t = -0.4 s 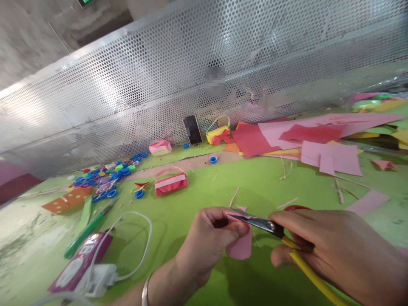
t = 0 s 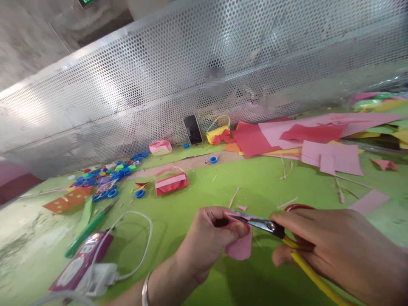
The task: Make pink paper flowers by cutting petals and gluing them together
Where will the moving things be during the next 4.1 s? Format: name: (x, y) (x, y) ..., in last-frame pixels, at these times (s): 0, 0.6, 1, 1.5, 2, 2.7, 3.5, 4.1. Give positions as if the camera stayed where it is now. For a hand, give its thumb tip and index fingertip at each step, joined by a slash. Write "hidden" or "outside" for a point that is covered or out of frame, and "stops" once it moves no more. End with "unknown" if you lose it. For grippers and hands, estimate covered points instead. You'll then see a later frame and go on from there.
scissors with yellow and red handles: (289, 241) (289, 242) (290, 242) (294, 212) (316, 262) (290, 189) (314, 231) (291, 201)
small pink paper piece: (240, 239) (241, 242) (241, 244) (223, 215) (213, 201) (215, 205) (220, 200) (221, 197)
left hand: (257, 226)/(247, 236) (261, 234)/(253, 239) (263, 233)/(253, 238) (229, 202)/(228, 202) (220, 193)/(216, 191) (220, 193)/(218, 194) (227, 199)/(231, 199) (228, 199)/(231, 198)
right hand: (267, 248)/(277, 241) (267, 250)/(270, 233) (273, 251)/(271, 234) (281, 215)/(285, 212) (296, 213)/(294, 212) (296, 190)/(276, 182) (316, 225)/(306, 235) (295, 203)/(278, 202)

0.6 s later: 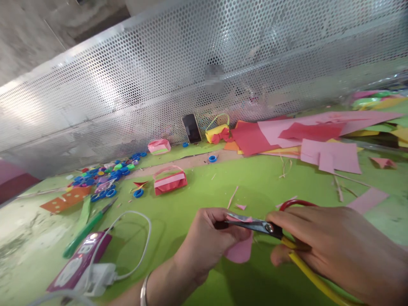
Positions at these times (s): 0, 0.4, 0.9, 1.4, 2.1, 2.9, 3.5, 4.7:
scissors with yellow and red handles: (288, 241) (288, 241) (293, 210) (313, 258) (287, 188) (309, 229) (287, 199) (377, 192)
small pink paper piece: (240, 241) (239, 243) (221, 214) (211, 201) (213, 204) (218, 199) (219, 196) (247, 235)
left hand: (260, 233)/(251, 238) (261, 233)/(252, 237) (228, 201)/(227, 201) (218, 192)/(214, 190) (219, 192)/(217, 193) (225, 198)/(230, 198) (226, 198)/(229, 197) (255, 235)/(245, 215)
right hand: (266, 248)/(269, 232) (271, 250)/(270, 233) (279, 213)/(284, 211) (294, 212)/(292, 211) (294, 189)/(275, 181) (314, 224)/(304, 234) (293, 202)/(276, 201) (246, 217)/(258, 234)

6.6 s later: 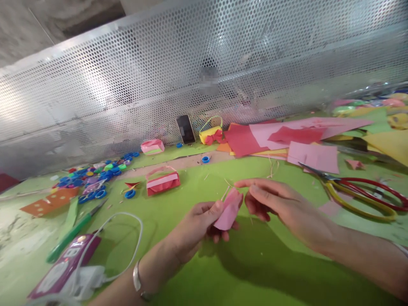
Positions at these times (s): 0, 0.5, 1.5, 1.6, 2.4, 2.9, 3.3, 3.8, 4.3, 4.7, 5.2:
scissors with yellow and red handles: (346, 190) (346, 190) (346, 190) (346, 190) (346, 190) (308, 194) (271, 198) (271, 218) (267, 223) (264, 227) (264, 226)
small pink paper piece: (228, 210) (236, 214) (227, 209) (226, 211) (220, 202) (219, 204) (215, 200) (213, 200) (212, 206) (218, 212) (219, 213)
left hand: (228, 200)/(233, 220) (241, 218)/(234, 229) (231, 211)/(219, 194) (234, 216)/(228, 206) (226, 206)/(222, 202) (225, 208)/(222, 203) (221, 205)/(220, 200) (222, 205)/(220, 201) (220, 205)/(218, 202) (233, 210)/(229, 210) (233, 210)/(230, 210)
right hand: (245, 188)/(234, 188) (241, 202)/(253, 215) (240, 208)/(235, 200) (240, 209)/(237, 209) (389, 178)/(377, 187) unknown

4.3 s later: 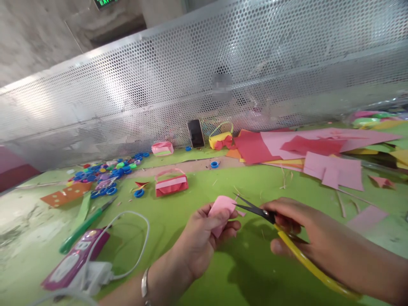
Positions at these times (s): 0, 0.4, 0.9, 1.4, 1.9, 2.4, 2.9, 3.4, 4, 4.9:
scissors with yellow and red handles: (281, 236) (278, 240) (278, 239) (277, 238) (278, 238) (278, 237) (286, 228) (283, 227) (284, 228) hidden
small pink paper piece: (222, 212) (229, 219) (230, 220) (229, 221) (229, 221) (230, 221) (232, 220) (246, 242) (259, 259) (235, 231)
left hand: (230, 211)/(228, 209) (246, 219)/(241, 218) (246, 219)/(241, 218) (247, 220)/(240, 219) (247, 220)/(239, 219) (248, 221)/(241, 221) (248, 223)/(242, 225) (253, 251)/(246, 233) (254, 260)/(253, 254) (247, 220)/(244, 225)

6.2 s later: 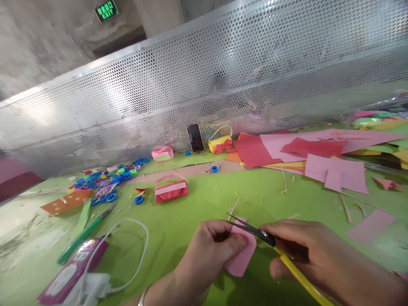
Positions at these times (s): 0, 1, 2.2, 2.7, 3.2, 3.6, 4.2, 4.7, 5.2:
scissors with yellow and red handles: (283, 253) (286, 253) (340, 188) (340, 188) (329, 187) (332, 188) (308, 215) (289, 233) (289, 240)
small pink paper piece: (241, 251) (241, 252) (246, 244) (249, 247) (234, 227) (228, 217) (237, 229) (242, 237) (217, 212)
left hand: (253, 239)/(248, 243) (258, 240)/(252, 245) (248, 228)/(239, 229) (256, 242)/(248, 247) (236, 221)/(235, 223) (233, 215)/(230, 215) (247, 228)/(238, 229) (264, 253)/(252, 238) (233, 218)/(227, 214)
right hand: (263, 269)/(271, 263) (270, 264)/(273, 261) (256, 255)/(259, 263) (273, 220)/(273, 229) (336, 191)/(332, 197) (338, 188)/(328, 191) (276, 222)/(273, 209) (262, 240)/(255, 224) (274, 256)/(264, 235)

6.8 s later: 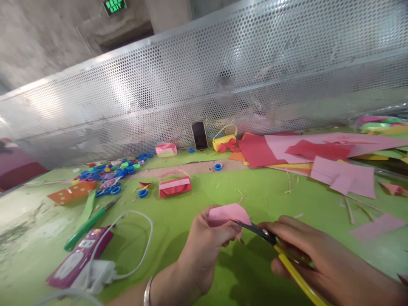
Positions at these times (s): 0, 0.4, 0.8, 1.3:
scissors with yellow and red handles: (280, 251) (280, 250) (282, 248) (289, 248)
left hand: (245, 227)/(245, 224) (247, 225)/(245, 222) (248, 225)/(245, 222) (240, 215)/(240, 224)
right hand: (269, 259)/(252, 233) (266, 257)/(255, 247) (267, 265)/(277, 274) (264, 261)/(273, 273)

